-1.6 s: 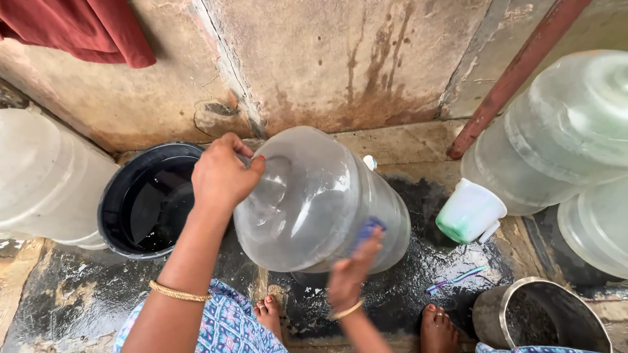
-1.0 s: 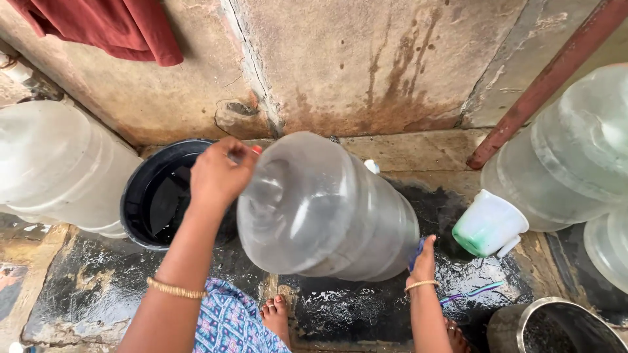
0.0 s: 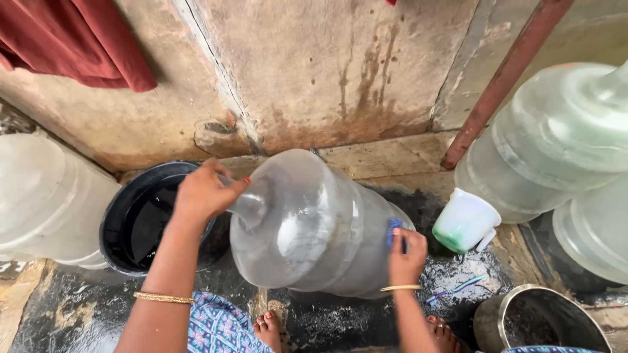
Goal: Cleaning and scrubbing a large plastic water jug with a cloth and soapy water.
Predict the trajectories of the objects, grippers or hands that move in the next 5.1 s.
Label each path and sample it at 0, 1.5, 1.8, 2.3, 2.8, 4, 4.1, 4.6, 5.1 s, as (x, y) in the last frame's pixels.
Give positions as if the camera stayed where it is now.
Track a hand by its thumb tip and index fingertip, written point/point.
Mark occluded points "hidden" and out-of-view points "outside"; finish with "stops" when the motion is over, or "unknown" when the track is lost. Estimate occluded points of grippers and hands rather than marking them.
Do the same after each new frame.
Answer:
large clear plastic water jug with tap: (319, 227) (325, 249) (314, 249) (327, 240) (338, 242) (330, 239) (327, 236) (321, 232) (326, 230)
blue scrubbing cloth: (394, 233) (351, 260) (382, 220) (352, 233) (349, 234) (411, 236) (415, 236) (409, 236) (394, 223)
left hand: (245, 184)/(224, 177) (286, 184)/(273, 184) (279, 192)/(274, 190) (258, 193)/(245, 187) (258, 197)/(245, 193) (241, 191)/(223, 178) (242, 193)/(218, 185) (241, 188)/(218, 179) (251, 188)/(226, 180)
right hand: (397, 232)/(400, 230) (345, 270)/(371, 236) (381, 238)/(390, 210) (347, 248)/(361, 215) (356, 251)/(365, 215) (419, 245)/(404, 248) (410, 234)/(411, 234) (402, 240)/(414, 232) (394, 229)/(394, 220)

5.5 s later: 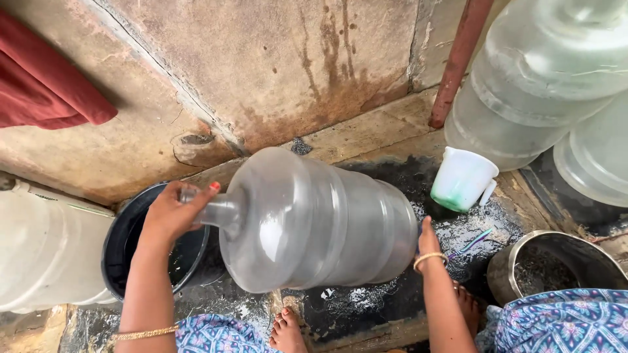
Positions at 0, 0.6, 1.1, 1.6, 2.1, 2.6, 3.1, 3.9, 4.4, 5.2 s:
large clear plastic water jug with tap: (314, 222) (316, 221) (318, 217) (306, 229) (307, 227) (313, 221) (305, 223) (296, 227) (292, 232) (297, 227)
blue scrubbing cloth: (420, 228) (378, 192) (334, 203) (416, 241) (324, 203) (344, 198) (410, 223) (408, 239) (391, 251) (400, 238)
left hand: (216, 188)/(194, 193) (225, 189)/(201, 186) (233, 177)/(213, 171) (217, 176)/(197, 185) (223, 185)/(202, 182) (233, 175)/(205, 177) (214, 177)/(203, 176) (206, 181)/(187, 173) (188, 193)/(173, 193) (193, 192)/(180, 192)
right hand: (428, 217)/(412, 224) (379, 205)/(384, 195) (329, 225)/(341, 192) (423, 226)/(411, 237) (325, 222)/(331, 191) (351, 214)/(352, 189) (404, 213)/(398, 218) (434, 217)/(399, 232) (392, 223)/(391, 232) (393, 225)/(391, 227)

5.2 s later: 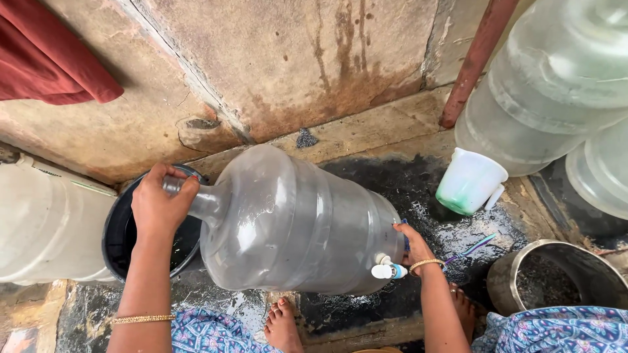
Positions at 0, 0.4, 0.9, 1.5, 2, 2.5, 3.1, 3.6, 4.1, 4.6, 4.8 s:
large clear plastic water jug with tap: (299, 223) (300, 223) (299, 227) (295, 227) (292, 228) (291, 227) (284, 226) (293, 224) stops
blue scrubbing cloth: (404, 238) (407, 237) (416, 238) (403, 239) (396, 245) (429, 223) (368, 223) hidden hidden hidden (306, 248)
left hand: (195, 181)/(181, 180) (197, 181)/(183, 179) (197, 181)/(182, 178) (195, 182)/(180, 181) (195, 181)/(181, 178) (193, 180)/(177, 178) (194, 179)/(177, 178) (196, 179)/(179, 176) (193, 183)/(175, 179) (209, 185)/(185, 174) (210, 178)/(190, 176)
right hand: (398, 225)/(395, 227) (417, 208)/(394, 221) (406, 228)/(410, 224) (394, 244)/(406, 199) (383, 245)/(382, 238) (421, 217)/(421, 211) (370, 209)/(361, 205) (336, 240)/(368, 221) (365, 216)/(387, 208) (353, 223)/(362, 201) (280, 290)/(293, 241)

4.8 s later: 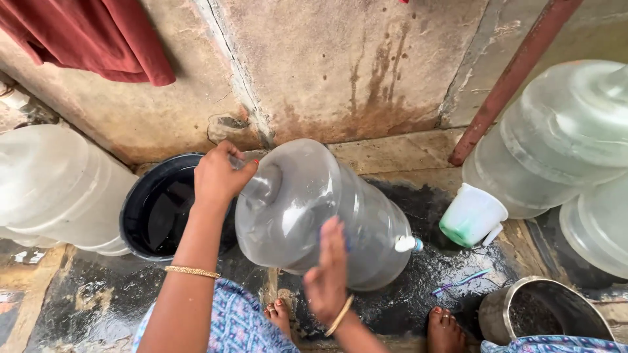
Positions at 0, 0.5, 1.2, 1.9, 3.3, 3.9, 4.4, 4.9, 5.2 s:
large clear plastic water jug with tap: (321, 216) (325, 209) (323, 209) (322, 205) (337, 205) (336, 207) (337, 202) (336, 199) (326, 208)
blue scrubbing cloth: (339, 238) (335, 218) (331, 191) (414, 231) (422, 237) (417, 198) (415, 200) (402, 200) (404, 236)
left hand: (255, 164)/(237, 160) (255, 166)/(237, 163) (275, 156)/(260, 150) (272, 155)/(257, 150) (385, 208)/(360, 174) (391, 204)/(356, 174) (397, 192)/(363, 169) (399, 187)/(365, 166) (378, 186)/(349, 159)
right hand: (311, 271)/(327, 231) (337, 252)/(345, 222) (293, 213)/(301, 183) (415, 238)/(407, 230) (409, 251)/(422, 239) (418, 199)/(420, 187) (418, 211)/(415, 200) (413, 205)/(408, 198) (409, 237)/(411, 234)

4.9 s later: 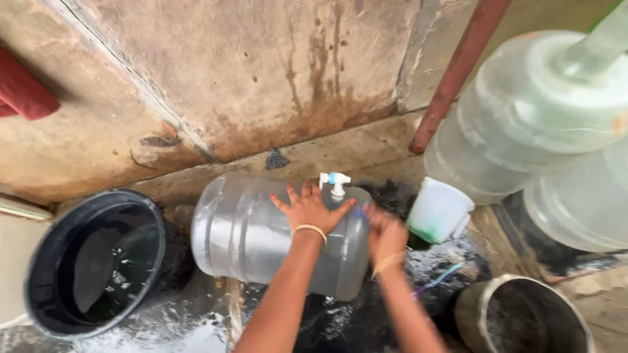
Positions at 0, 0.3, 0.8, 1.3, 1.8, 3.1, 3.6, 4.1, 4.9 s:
large clear plastic water jug with tap: (281, 234) (270, 249) (281, 277) (281, 277) (284, 266) (287, 225) (261, 277) (272, 267) (263, 271)
blue scrubbing cloth: (361, 213) (370, 251) (367, 258) (363, 273) (363, 277) (377, 219) (360, 256) (354, 265) (361, 240)
left hand: (354, 204)/(313, 181) (329, 207)/(292, 178) (356, 261)/(348, 261) (364, 280)/(349, 256) (351, 262)/(351, 230) (363, 187)/(353, 172) (369, 218)/(352, 201) (347, 318)/(334, 242) (345, 316)/(334, 244)
right hand: (374, 216)/(368, 209) (376, 252)/(378, 247) (366, 266)/(368, 249) (381, 259)/(373, 260) (362, 297)/(362, 280) (382, 221)/(384, 230) (365, 262)/(371, 256) (359, 276)/(358, 273) (364, 245)/(362, 245)

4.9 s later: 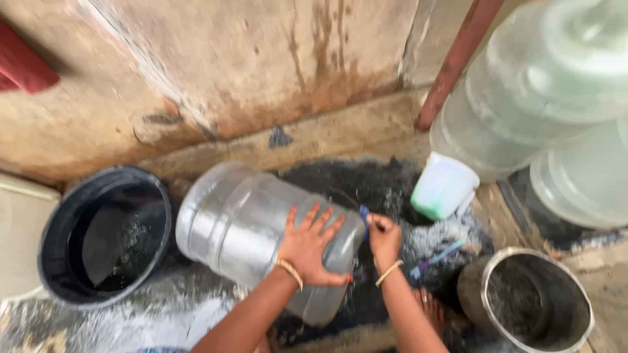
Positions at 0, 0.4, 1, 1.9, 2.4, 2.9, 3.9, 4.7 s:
large clear plastic water jug with tap: (270, 240) (268, 244) (272, 234) (265, 228) (268, 229) (267, 220) (263, 215) (281, 215)
blue scrubbing cloth: (365, 216) (356, 230) (360, 244) (350, 196) (363, 221) (335, 269) (356, 241) (354, 259)
left hand: (348, 285)/(339, 218) (347, 284)/(339, 216) (348, 275)/(339, 211) (347, 273)/(337, 210) (345, 240)/(338, 203) (342, 213)/(337, 187) (339, 207)/(336, 183) (195, 222)/(195, 216)
right hand: (368, 221)/(366, 220) (363, 228)/(364, 224) (362, 238)/(362, 239) (353, 204)/(357, 205) (361, 228)/(362, 232) (344, 265)/(343, 270) (354, 238)/(358, 238) (340, 270)/(357, 247)

